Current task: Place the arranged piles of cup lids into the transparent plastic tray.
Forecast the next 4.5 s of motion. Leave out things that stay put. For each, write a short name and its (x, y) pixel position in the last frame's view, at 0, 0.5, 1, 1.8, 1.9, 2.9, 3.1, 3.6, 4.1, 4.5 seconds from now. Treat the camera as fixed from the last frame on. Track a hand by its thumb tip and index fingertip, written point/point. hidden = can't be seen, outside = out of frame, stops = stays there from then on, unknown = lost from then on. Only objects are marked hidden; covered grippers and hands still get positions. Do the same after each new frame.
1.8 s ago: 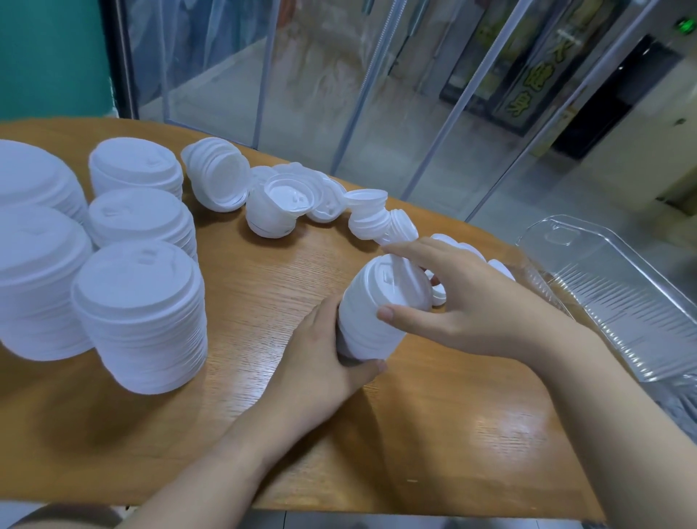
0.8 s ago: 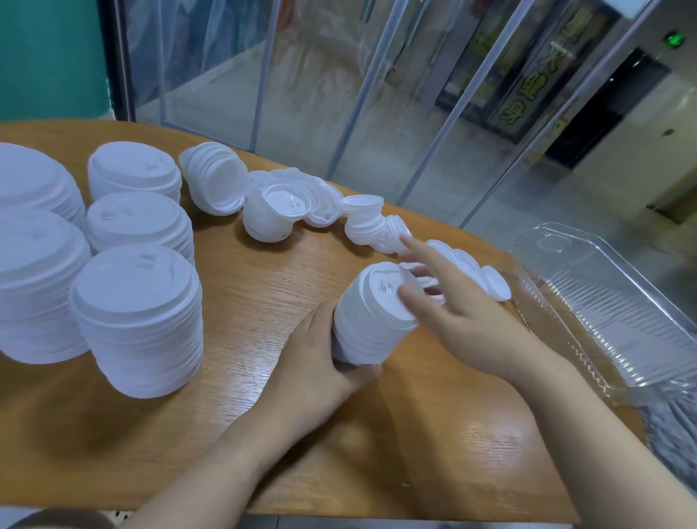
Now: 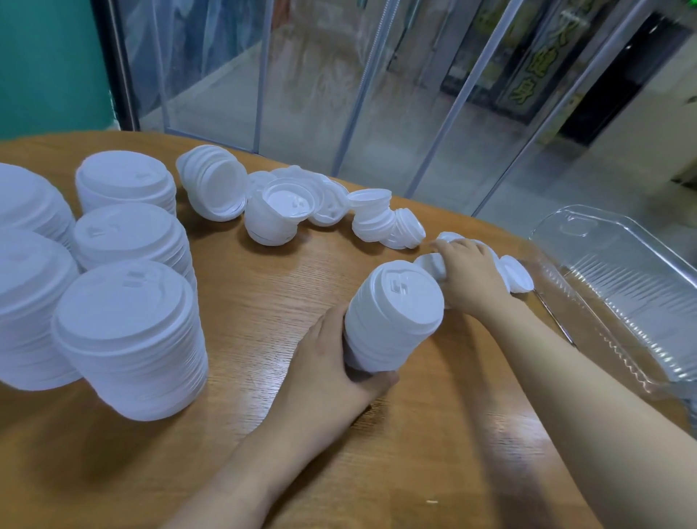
tall stack of white cup lids: (390, 320) (389, 318) (385, 318) (391, 320) (391, 322) (265, 281) (259, 276) (262, 288) stops
white cup lid: (451, 242) (484, 224) (412, 287) (409, 292) (408, 293) (267, 243) (260, 240) (266, 246) stops
short stack of white cup lids: (429, 266) (429, 266) (429, 266) (429, 266) (429, 266) (429, 266) (429, 266) (429, 266) (451, 285) (445, 300)
left hand: (394, 376)/(371, 314) (397, 375)/(372, 315) (399, 376)/(368, 308) (391, 377)/(358, 296) (391, 366)/(344, 288) (243, 283)/(238, 263) (245, 278)/(218, 262) (404, 430)/(359, 360) (412, 345)/(395, 303) (415, 350)/(393, 286)
right hand: (421, 279)/(430, 247) (489, 216)/(485, 209) (387, 308)/(398, 260) (444, 278)/(427, 264) (451, 301)/(410, 287) (307, 252)/(261, 273) (301, 239)/(256, 260) (388, 301)/(376, 311) (425, 289)/(454, 274) (422, 301)/(450, 274)

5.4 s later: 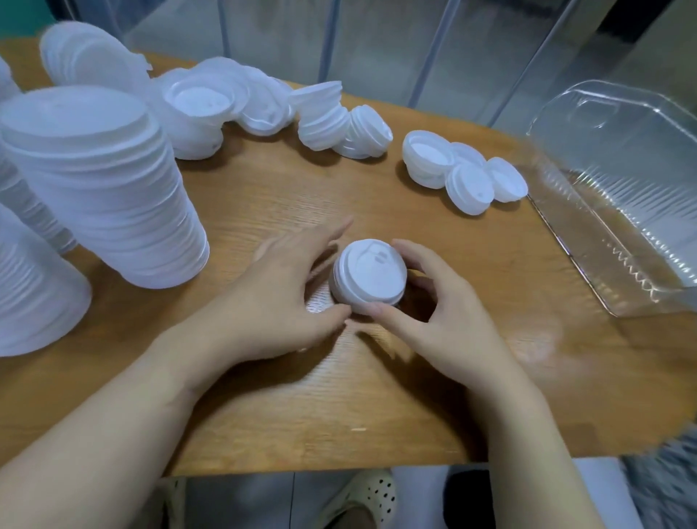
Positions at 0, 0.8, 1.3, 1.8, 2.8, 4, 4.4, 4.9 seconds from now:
short stack of white cup lids: (368, 276) (365, 279) (361, 274) (356, 271) (353, 274) stops
white cup lid: (428, 151) (428, 151) (428, 151) (430, 146) (447, 256) (354, 260) stops
white cup lid: hidden hidden hidden (424, 152) (407, 297) (407, 297) (418, 291) (429, 270)
left hand: (355, 310)/(356, 214) (351, 268)/(365, 246) (375, 321)/(364, 237) (374, 314)/(362, 247) (373, 312)/(358, 248) (372, 310)/(340, 219) (370, 308)/(350, 239) (376, 300)/(352, 228)
right hand: (366, 310)/(384, 247) (368, 301)/(376, 249) (450, 198)/(468, 170) (442, 158)/(439, 163) (432, 281)/(458, 291) (380, 242)/(378, 259) (398, 312)/(429, 250) (413, 297)/(430, 229)

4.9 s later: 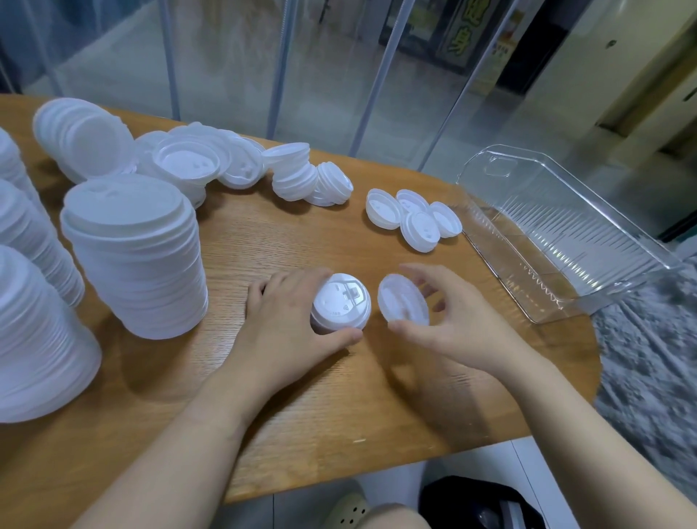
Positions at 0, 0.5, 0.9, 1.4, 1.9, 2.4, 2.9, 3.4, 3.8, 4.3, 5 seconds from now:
white cup lid: (403, 302) (352, 271) (343, 297) (342, 294) (342, 294) (342, 294) hidden hidden hidden hidden hidden
few nested white cup lids: (420, 230) (420, 230) (420, 230) (420, 230) (420, 225) (423, 230) (346, 290) (344, 291) (348, 287) (345, 291) (343, 291)
right hand: (390, 324)/(397, 268) (345, 298)/(364, 254) (340, 328)/(351, 284) (366, 283)/(387, 242) (404, 231)/(425, 220) (411, 233)/(423, 213) (331, 313)/(335, 264) (328, 318)/(331, 268) (339, 314)/(343, 254) (343, 316)/(346, 269) (383, 228)/(390, 216)

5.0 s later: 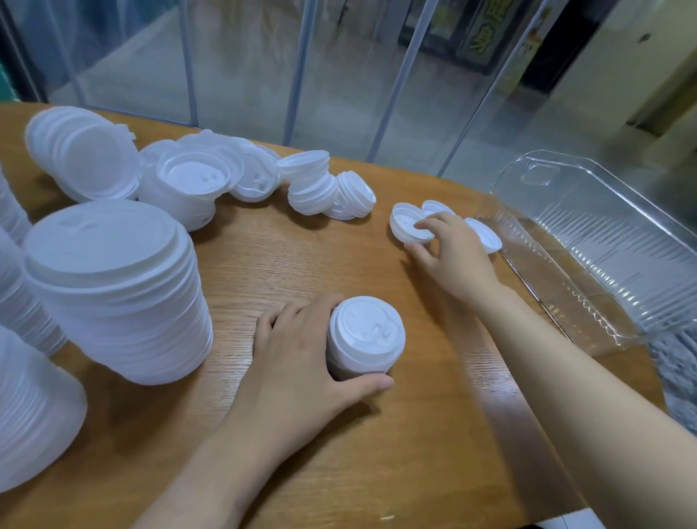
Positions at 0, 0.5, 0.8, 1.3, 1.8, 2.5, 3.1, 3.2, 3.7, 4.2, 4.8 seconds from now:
white cup lid: (411, 221) (422, 213) (429, 260) (380, 320) (369, 330) (365, 333) (360, 334) (360, 334) (360, 334) (360, 334) hidden
white cup lid: hidden (410, 230) (410, 230) (410, 230) (410, 230) (410, 230) (407, 226) (406, 230) (445, 284) (401, 309) (377, 324)
left hand: (396, 387)/(356, 304) (399, 374)/(361, 303) (395, 376)/(357, 305) (399, 383)/(359, 306) (397, 384)/(358, 308) (399, 384)/(363, 304) (396, 392)/(357, 289) (398, 390)/(357, 291) (403, 390)/(362, 300) stops
right hand: (410, 246)/(418, 231) (432, 222)/(426, 229) (459, 240)/(444, 242) (404, 303)/(388, 314) (379, 334)/(387, 317) (368, 338)/(383, 310) (417, 247)/(419, 249) (424, 241)/(425, 250) (472, 292)/(474, 309) (427, 327)/(422, 320) (414, 333)/(407, 341)

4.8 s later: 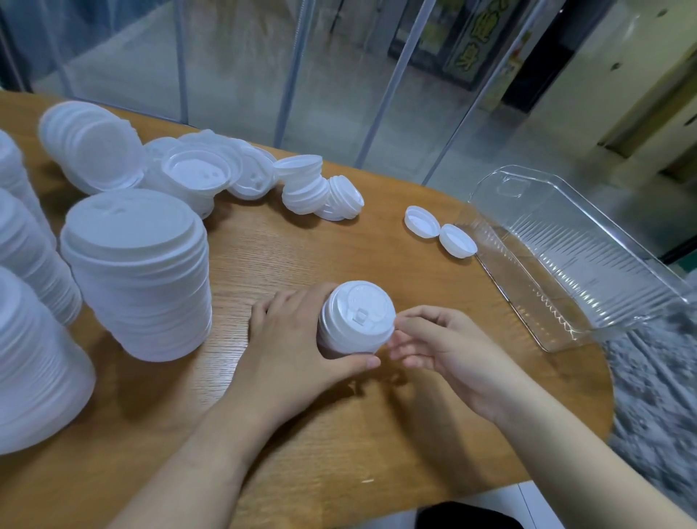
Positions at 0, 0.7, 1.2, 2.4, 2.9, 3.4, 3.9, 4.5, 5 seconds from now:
white cup lid: (457, 241) (457, 241) (457, 241) (457, 241) (455, 239) (429, 255) (374, 293) (367, 310) (361, 310)
right hand: (395, 321)/(389, 329) (347, 321)/(353, 290) (347, 315)/(349, 313) (421, 261)/(429, 253) (452, 247)/(454, 251) (451, 256)/(443, 262) (402, 298)/(383, 303) (394, 304)/(379, 315) (390, 296)/(396, 313)

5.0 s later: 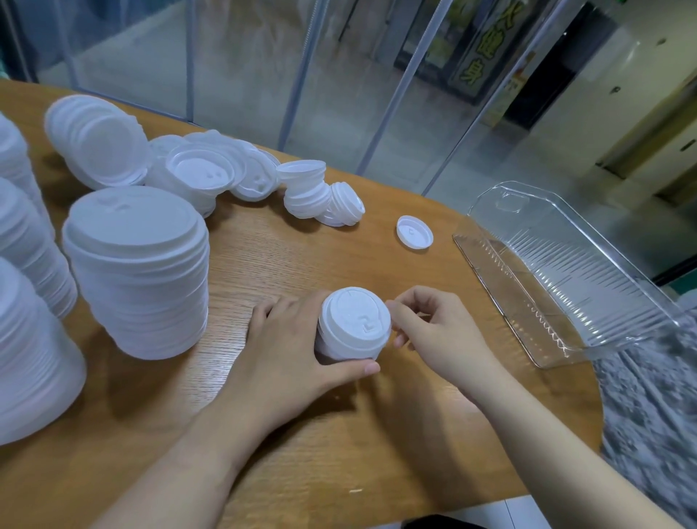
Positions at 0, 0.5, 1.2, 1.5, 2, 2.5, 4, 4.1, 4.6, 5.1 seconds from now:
short stack of white cup lids: (347, 340) (346, 341) (357, 306) (354, 300) (360, 299) (363, 298) (360, 302) (360, 302) (357, 310) (319, 309)
white cup lid: (357, 317) (356, 319) (368, 283) (364, 278) (369, 279) (369, 279) hidden hidden hidden hidden
white cup lid: (414, 232) (414, 232) (414, 232) (414, 232) (414, 232) (425, 240) (368, 284) (368, 285) (364, 292) (325, 286)
left hand: (379, 369)/(348, 305) (370, 364)/(348, 306) (375, 358)/(342, 287) (372, 350)/(340, 281) (384, 334)/(353, 247) (379, 322)/(358, 253) (386, 321)/(354, 260) (386, 321)/(355, 263) (380, 335)/(356, 267) (344, 334)/(312, 263)
right hand: (386, 304)/(391, 322) (345, 351)/(357, 293) (390, 293)/(398, 274) (385, 286)/(380, 288) (415, 254)/(415, 250) (437, 246)/(429, 244) (370, 258)/(364, 271) (369, 258)/(363, 272) (372, 264)/(361, 277) (353, 239)/(353, 253)

